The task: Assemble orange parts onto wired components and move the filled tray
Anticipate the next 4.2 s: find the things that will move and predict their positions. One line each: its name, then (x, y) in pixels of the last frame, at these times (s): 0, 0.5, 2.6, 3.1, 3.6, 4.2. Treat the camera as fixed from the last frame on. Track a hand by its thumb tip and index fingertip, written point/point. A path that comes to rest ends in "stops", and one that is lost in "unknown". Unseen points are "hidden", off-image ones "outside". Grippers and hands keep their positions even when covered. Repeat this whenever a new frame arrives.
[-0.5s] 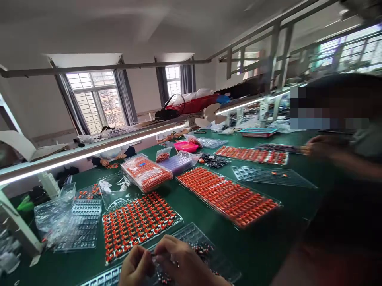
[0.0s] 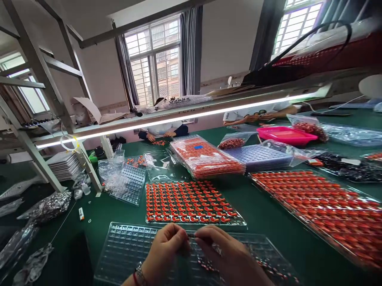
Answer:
small orange part with wired component: (189, 237) (176, 243) hidden hidden (129, 205) (223, 257)
left hand: (186, 229)/(184, 241) (172, 234)/(173, 247) unknown
right hand: (198, 237)/(196, 241) (179, 239)/(182, 248) (155, 155)/(156, 154) unknown

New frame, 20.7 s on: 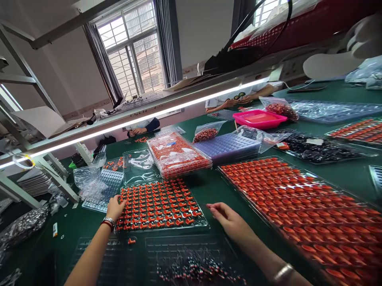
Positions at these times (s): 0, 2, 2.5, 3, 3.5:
clear tray of orange parts: (158, 205) (159, 190) (159, 188) (162, 188) (164, 189)
left hand: (127, 199)/(125, 196) (116, 191)/(116, 185) unknown
right hand: (208, 206)/(210, 211) (200, 174)/(198, 173) (205, 176)/(202, 175) (217, 176)/(212, 175) (222, 176)/(216, 174)

